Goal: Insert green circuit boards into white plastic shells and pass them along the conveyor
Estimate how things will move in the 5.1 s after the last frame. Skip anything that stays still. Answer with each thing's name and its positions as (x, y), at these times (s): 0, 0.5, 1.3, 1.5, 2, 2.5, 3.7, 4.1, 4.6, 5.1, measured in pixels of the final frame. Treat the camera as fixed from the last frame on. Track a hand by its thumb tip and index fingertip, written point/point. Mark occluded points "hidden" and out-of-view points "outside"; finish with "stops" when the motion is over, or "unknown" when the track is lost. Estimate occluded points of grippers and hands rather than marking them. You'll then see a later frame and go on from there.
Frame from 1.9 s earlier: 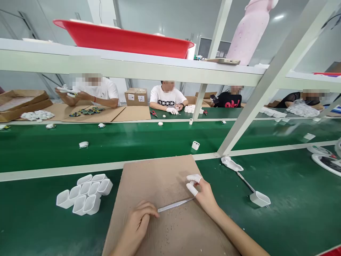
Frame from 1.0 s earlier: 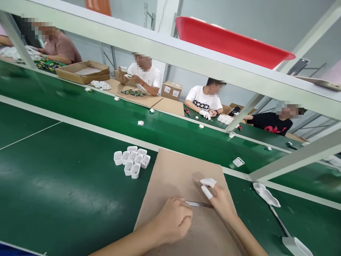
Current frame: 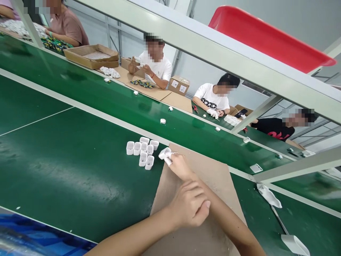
white plastic shell: (165, 154) (204, 191) (202, 199) (202, 192) (212, 202) (217, 206) (222, 212) (223, 212) (218, 211) (217, 210)
green circuit board with white cap: (163, 122) (163, 122) (179, 127) (192, 133) (234, 190) (242, 205) (223, 222) (221, 224) (216, 219) (212, 213)
left hand: (206, 200)/(202, 210) (204, 203)/(207, 186) (213, 215)/(199, 193) (208, 201)/(201, 185) (210, 206)/(214, 191) (210, 211)/(222, 192) (212, 216)/(226, 198) (214, 217)/(228, 198) (209, 216)/(221, 198) (210, 214)/(219, 197)
right hand: (168, 158)/(168, 162) (215, 198)/(209, 205) (175, 124)/(176, 123) (184, 131)/(184, 129) (227, 191)/(218, 183) (238, 215)/(241, 199) (229, 226)/(232, 210) (229, 227)/(231, 212) (224, 219)/(229, 207) (218, 223)/(224, 200)

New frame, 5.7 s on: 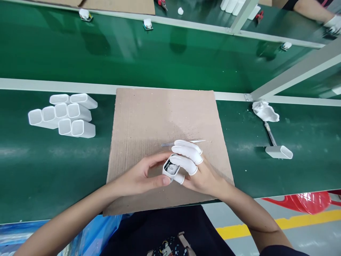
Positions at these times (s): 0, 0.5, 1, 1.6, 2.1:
white plastic shell: (171, 168) (163, 168) (166, 164) (164, 156) (170, 78)
green circuit board with white cap: (171, 168) (163, 168) (167, 164) (166, 155) hidden
left hand: (174, 180)/(185, 154) (160, 177)/(176, 159) (160, 170)/(174, 158) (159, 161)/(159, 138) (150, 163)/(158, 173)
right hand: (171, 171)/(170, 162) (182, 174)/(175, 178) (178, 171)/(168, 173) (170, 157)/(160, 150) (169, 75)/(174, 72)

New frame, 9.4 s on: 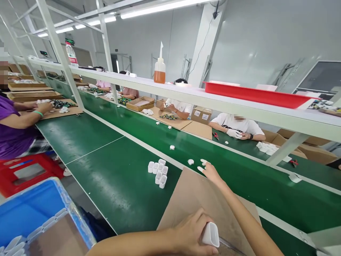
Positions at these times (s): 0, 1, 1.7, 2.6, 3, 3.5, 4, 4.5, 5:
white plastic shell: (211, 235) (206, 219) (226, 222) (241, 220) (241, 223) (243, 225) (239, 224) (230, 223) (235, 223)
green circuit board with white cap: (191, 162) (206, 167) (243, 228) (226, 243) (226, 241) (224, 239) (222, 244) stops
left hand: outside/(213, 225) (214, 240)/(210, 214) (213, 234)/(218, 217) (218, 249)/(225, 232) (215, 246)/(224, 231) (218, 249)/(224, 229) outside/(231, 236) outside/(231, 239) outside/(230, 243)
right hand: (200, 166)/(199, 163) (200, 166)/(202, 165) (244, 238)/(243, 219) outside/(230, 241) (225, 254)/(228, 237) (218, 254)/(225, 231) (220, 251)/(219, 241) outside/(223, 255) outside/(221, 255)

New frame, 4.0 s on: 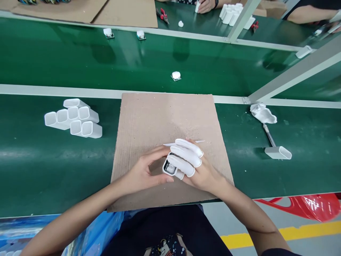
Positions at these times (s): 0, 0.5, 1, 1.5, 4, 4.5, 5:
white plastic shell: (170, 166) (155, 169) (161, 169) (165, 101) (249, 74) stops
green circuit board with white cap: (170, 166) (170, 167) (171, 168) (173, 102) hidden hidden hidden
white plastic shell: (92, 129) (92, 129) (92, 129) (92, 129) (160, 157) (167, 149) (165, 163)
green circuit board with white cap: (176, 76) (176, 76) (176, 76) (176, 76) (167, 165) (190, 179) (166, 173)
left hand: (176, 179)/(182, 150) (170, 184)/(182, 153) (169, 183)/(182, 156) (145, 133)/(144, 122) (156, 179)/(157, 148) (172, 160)/(173, 141) (168, 165)/(171, 149)
right hand: (174, 166)/(169, 162) (180, 172)/(174, 173) (177, 173)/(172, 174) (171, 108)/(169, 102) (175, 154)/(174, 140) (183, 159)/(185, 139) (174, 182)/(178, 163)

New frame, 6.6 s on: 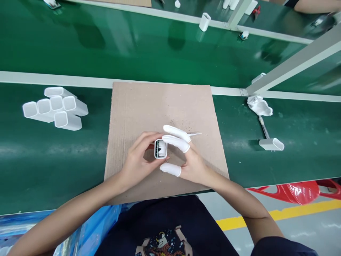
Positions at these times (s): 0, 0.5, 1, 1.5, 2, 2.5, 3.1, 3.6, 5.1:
white plastic shell: (160, 149) (157, 147) (160, 158) (160, 159) (161, 159) (176, 85) (201, 79) stops
green circuit board with white cap: (160, 149) (157, 147) (162, 158) (163, 159) (164, 160) (178, 82) hidden hidden hidden
white plastic shell: (75, 105) (75, 105) (75, 105) (75, 105) (75, 105) (75, 105) (75, 105) (88, 100) (157, 141)
left hand: (167, 154)/(166, 136) (161, 151)/(163, 134) (168, 174)/(176, 145) (167, 174)/(176, 146) (166, 172)/(174, 140) (150, 139)/(154, 140) (143, 147)/(151, 152) (132, 135)/(138, 129) (155, 144)/(162, 133)
right hand: (160, 165)/(161, 143) (157, 167)/(154, 151) (171, 164)/(166, 161) (173, 162)/(166, 163) (170, 163)/(166, 156) (172, 89)/(175, 85) (106, 85)/(112, 91) (87, 102)/(92, 103) (160, 155)/(163, 148)

